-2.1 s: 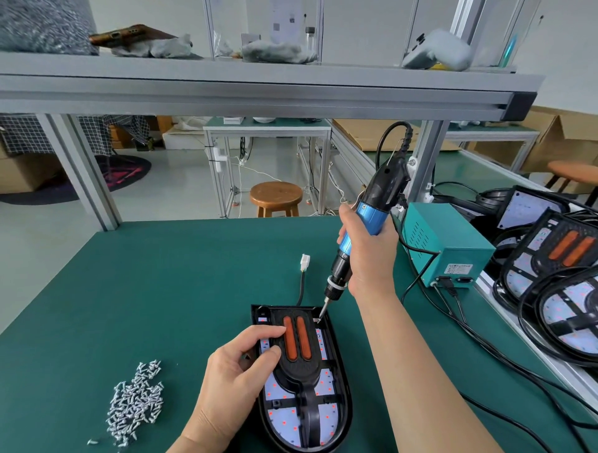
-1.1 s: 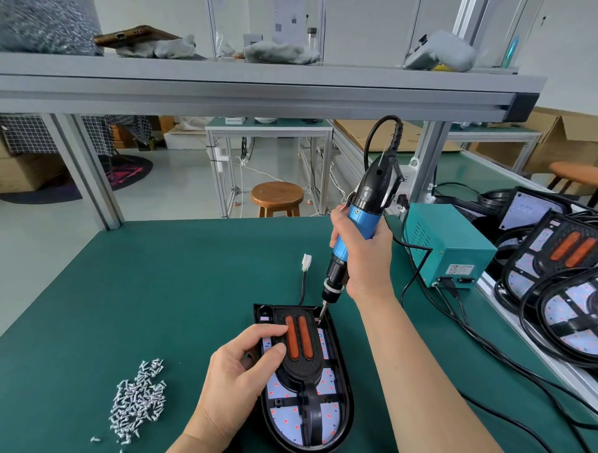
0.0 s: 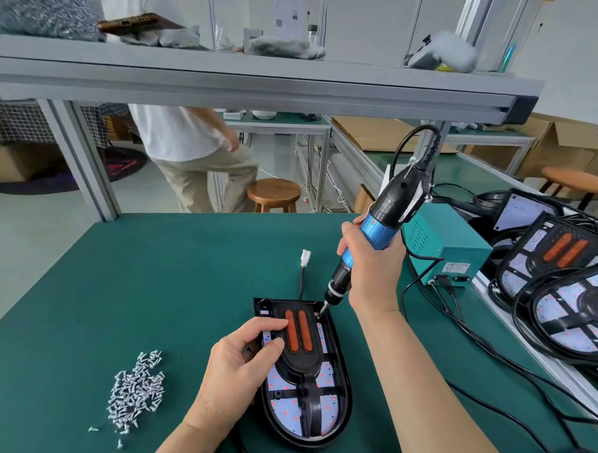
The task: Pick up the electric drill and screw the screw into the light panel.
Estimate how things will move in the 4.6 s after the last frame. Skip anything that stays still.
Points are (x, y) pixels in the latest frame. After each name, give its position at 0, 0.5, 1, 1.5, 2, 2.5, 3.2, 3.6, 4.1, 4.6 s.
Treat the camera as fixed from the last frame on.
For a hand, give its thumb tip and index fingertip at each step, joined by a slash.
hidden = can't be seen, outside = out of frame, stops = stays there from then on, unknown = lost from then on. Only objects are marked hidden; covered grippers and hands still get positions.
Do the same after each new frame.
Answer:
blue and black electric screwdriver: (377, 233) (365, 237) (406, 243) (372, 292) (371, 302) stops
left hand: (279, 342)/(292, 331) (281, 341)/(289, 320) (279, 338)/(289, 322) (279, 339)/(291, 325) (281, 338)/(290, 324) (278, 328)/(278, 309) (175, 358)/(165, 352) (144, 355)/(154, 360) (166, 341)/(158, 353) (156, 344)/(152, 350)
right hand: (343, 224)/(357, 223) (330, 233)/(337, 225) (384, 224)/(389, 221) (388, 263)/(362, 276) (378, 278)/(356, 290) (378, 276)/(356, 288) (373, 274)/(351, 287) stops

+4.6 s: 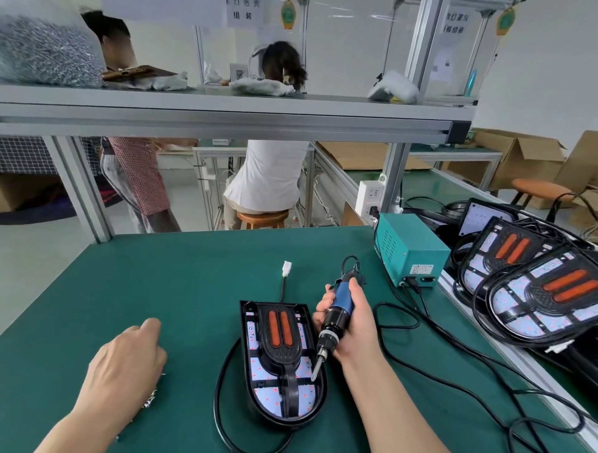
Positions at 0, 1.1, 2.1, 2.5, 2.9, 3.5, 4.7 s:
blue and black electric screwdriver: (342, 301) (365, 296) (356, 297) (353, 297) (351, 302) (353, 303) (346, 302)
left hand: (149, 347)/(145, 353) (299, 362)/(310, 346) (288, 391)/(302, 374) (289, 358)/(300, 372) (284, 390)/(302, 374) (292, 354)/(308, 367) (299, 354)/(313, 364)
right hand: (346, 276)/(328, 289) (365, 267)/(356, 274) (353, 270)/(347, 278) (348, 272)/(342, 280) (348, 276)/(341, 284) (350, 277)/(341, 286) (341, 277)/(331, 286)

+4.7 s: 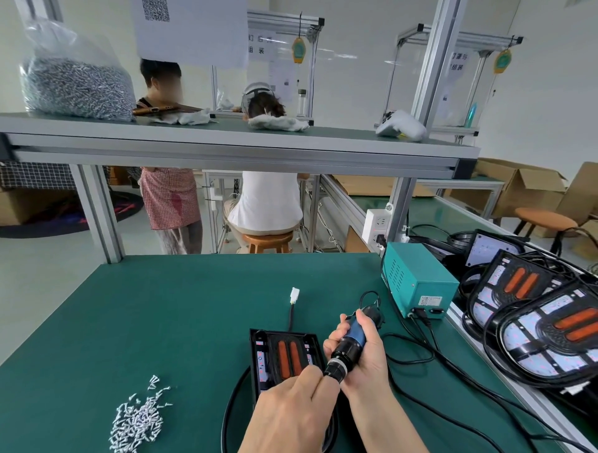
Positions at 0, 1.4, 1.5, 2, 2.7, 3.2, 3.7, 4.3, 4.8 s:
blue and black electric screwdriver: (356, 333) (351, 335) (352, 332) (383, 295) (364, 302) (361, 314) (346, 309) (351, 309) (345, 326)
small silver screw: hidden (306, 418) (303, 415) (318, 402) (316, 411) (314, 415) hidden hidden hidden
left hand: (312, 389)/(325, 400) (283, 381)/(243, 324) stops
right hand: (350, 307)/(340, 316) (345, 306)/(335, 315) (345, 303)/(337, 312) (366, 271)/(371, 279) (336, 290)/(344, 288) (330, 305)/(341, 305) (315, 308)/(317, 293) (332, 288)/(330, 289) (342, 297)/(323, 310)

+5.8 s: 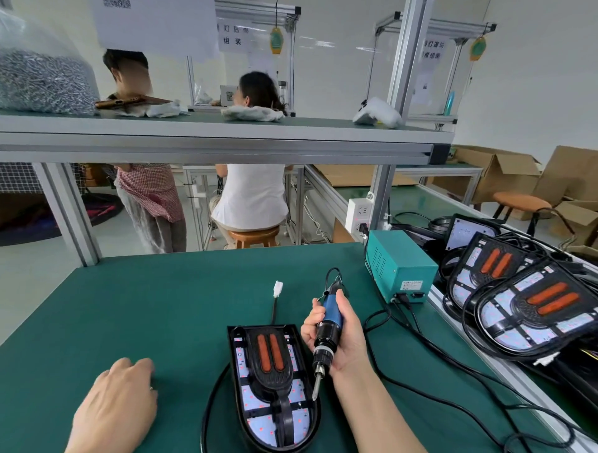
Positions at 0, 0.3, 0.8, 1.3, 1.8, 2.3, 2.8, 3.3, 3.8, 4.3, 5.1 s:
blue and black electric screwdriver: (332, 313) (333, 313) (333, 312) (331, 309) (331, 311) (334, 312) (330, 316) (328, 311) (325, 311) (323, 311) (318, 313)
left hand: (154, 377)/(155, 376) (135, 381)/(147, 381) (139, 374)/(151, 368) (228, 365)/(231, 374) (275, 382)/(273, 382) (274, 386)/(271, 386) (259, 372)/(266, 382) (259, 364)/(271, 386) (255, 366)/(266, 391) (255, 367)/(276, 380) (309, 416)/(287, 360)
right hand: (332, 288)/(310, 301) (333, 289)/(311, 302) (332, 288)/(311, 301) (329, 283)/(309, 293) (328, 284)/(311, 293) (331, 285)/(321, 294) (330, 289)/(321, 299) (330, 284)/(318, 294) (334, 284)/(313, 295) (332, 285)/(314, 296) (323, 283)/(308, 298)

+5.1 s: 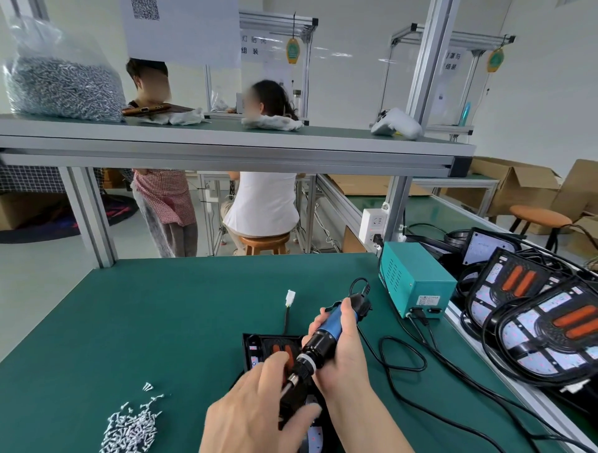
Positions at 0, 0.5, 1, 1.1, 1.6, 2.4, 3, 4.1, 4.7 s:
blue and black electric screwdriver: (332, 326) (329, 324) (322, 324) (323, 323) (326, 316) (313, 295) (294, 307) (252, 330) (287, 299)
black light panel with orange strips: (287, 396) (289, 397) (291, 399) (290, 399) (283, 398) (277, 405) stops
small silver screw: hidden (270, 427) (270, 442) (271, 440) (271, 430) (259, 424) (248, 438) hidden hidden
left hand: (324, 436)/(301, 375) (247, 356)/(225, 351) (270, 371)/(272, 346) (279, 380)/(273, 349) (265, 375)/(267, 350) (261, 374)/(265, 352) (260, 374)/(265, 352) (253, 379)/(248, 342) (259, 376)/(247, 332)
right hand: (338, 295)/(321, 309) (333, 294)/(315, 309) (325, 293)/(305, 304) (327, 292)/(307, 304) (327, 283)/(310, 296) (291, 276)/(295, 284) (270, 293)/(269, 291) (216, 336)/(222, 325) (255, 296)/(253, 290)

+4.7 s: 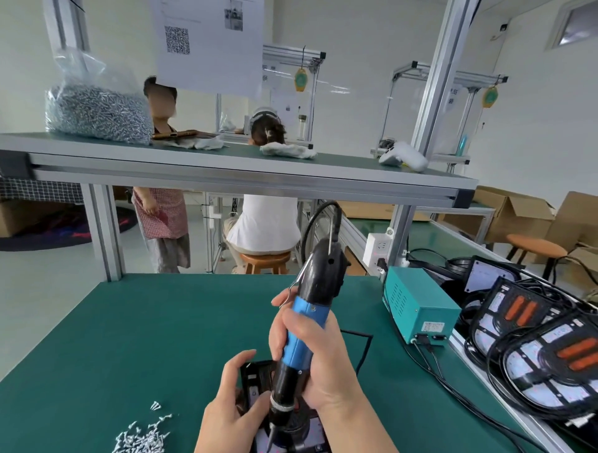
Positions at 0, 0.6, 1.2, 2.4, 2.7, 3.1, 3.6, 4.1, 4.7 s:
blue and black electric screwdriver: (306, 320) (344, 336) (340, 337) (339, 339) (344, 341) (347, 342) (347, 345) stops
left hand: (269, 398)/(259, 352) (267, 390)/(252, 354) (219, 380)/(214, 372) (193, 391)/(198, 397) (258, 419)/(267, 423) (281, 432)/(283, 430) (278, 427)/(280, 425) (275, 426)/(278, 423) (271, 432)/(283, 431)
right hand: (277, 316)/(274, 310) (355, 312)/(329, 320) (347, 312)/(326, 323) (347, 310)/(325, 318) (349, 310)/(330, 315) (351, 313)/(336, 319) (348, 314)/(337, 322) (347, 315)/(337, 322) (342, 315)/(335, 324)

